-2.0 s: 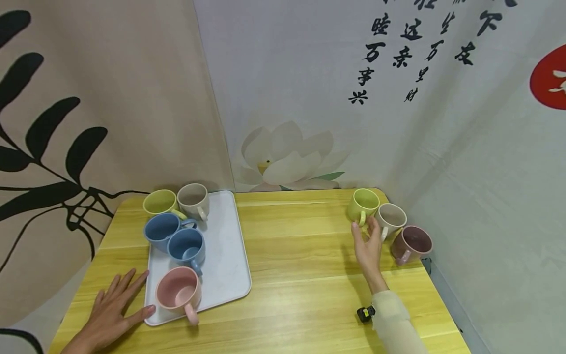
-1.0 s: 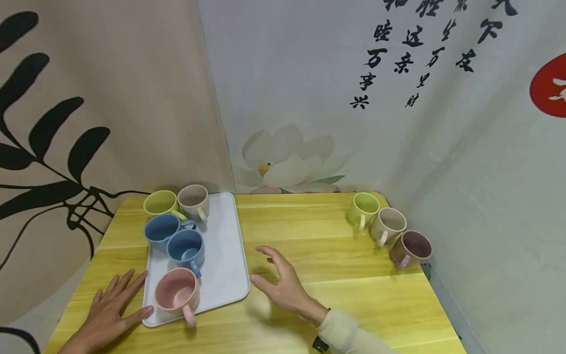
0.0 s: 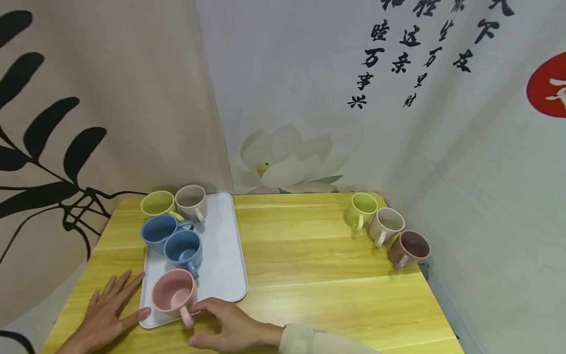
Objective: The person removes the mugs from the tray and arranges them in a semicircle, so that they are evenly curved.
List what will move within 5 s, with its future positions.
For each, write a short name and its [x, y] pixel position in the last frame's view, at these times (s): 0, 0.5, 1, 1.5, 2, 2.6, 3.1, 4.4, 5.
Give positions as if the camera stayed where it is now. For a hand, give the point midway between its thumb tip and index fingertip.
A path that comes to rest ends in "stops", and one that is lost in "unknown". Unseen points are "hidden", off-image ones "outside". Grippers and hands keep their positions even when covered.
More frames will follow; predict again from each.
pink mug: [174, 293] [174, 293] [176, 293] [175, 298] [212, 269] [269, 226] [309, 206] [333, 200] [335, 201]
right hand: [186, 326] [179, 331] [187, 322] [195, 323] [230, 296] [276, 253] [309, 228] [328, 215] [330, 216]

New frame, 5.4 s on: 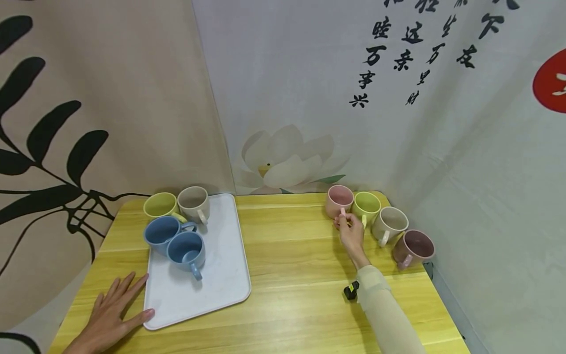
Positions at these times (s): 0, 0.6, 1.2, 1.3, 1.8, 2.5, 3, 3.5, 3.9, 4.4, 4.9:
right hand: [334, 216] [335, 215] [337, 216] [337, 218] [320, 220] [246, 248] [206, 273] [190, 279] [186, 279] [195, 277] [208, 279]

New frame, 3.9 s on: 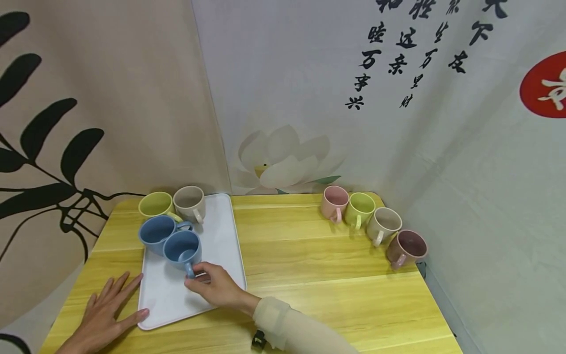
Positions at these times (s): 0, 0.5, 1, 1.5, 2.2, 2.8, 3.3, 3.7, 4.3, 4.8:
blue mug: [182, 251] [183, 254] [187, 260] [214, 244] [266, 218] [295, 210] [306, 209] [310, 208] stops
right hand: [182, 278] [191, 277] [204, 278] [229, 263] [273, 237] [300, 227] [311, 223] [315, 221] stops

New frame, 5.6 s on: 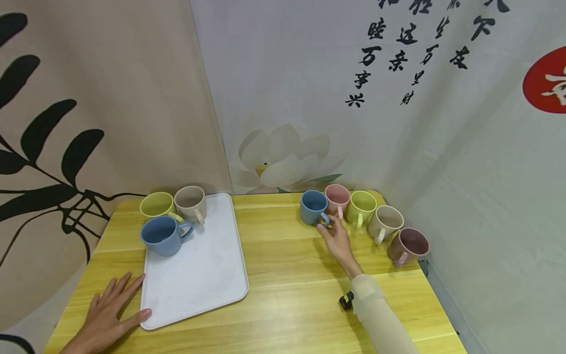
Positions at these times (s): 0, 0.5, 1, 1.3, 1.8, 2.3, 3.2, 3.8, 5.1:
blue mug: [161, 235] [161, 235] [161, 235] [161, 235] [161, 235] [161, 235] [161, 235] [161, 238] [192, 237]
right hand: [316, 220] [319, 222] [303, 219] [274, 224] [231, 234] [204, 232] [181, 230] [177, 238] [208, 248]

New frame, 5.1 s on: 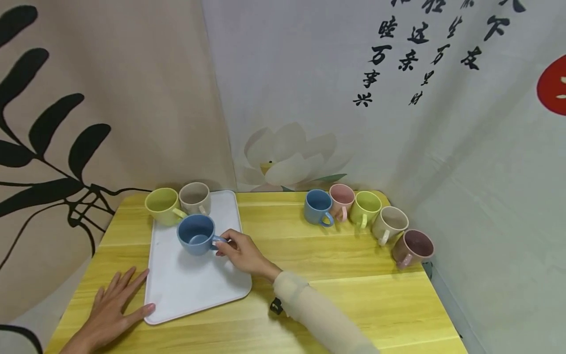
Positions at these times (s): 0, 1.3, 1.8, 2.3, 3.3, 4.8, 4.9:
blue mug: [196, 234] [286, 223] [296, 221] [300, 222] stops
right hand: [212, 245] [296, 236] [305, 233] [308, 233] [313, 235] stops

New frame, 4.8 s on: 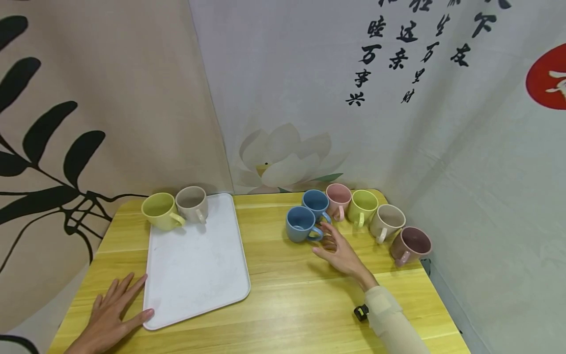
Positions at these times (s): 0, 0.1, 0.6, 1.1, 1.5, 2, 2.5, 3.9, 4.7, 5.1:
grey-beige mug: [192, 204] [192, 204] [192, 204] [192, 204] [192, 204] [192, 204] [192, 204] [192, 206] [201, 219] [208, 224]
right hand: [312, 235] [314, 234] [308, 225] [274, 222] [244, 219] [215, 218] [203, 218] [192, 222] [212, 226] [222, 231]

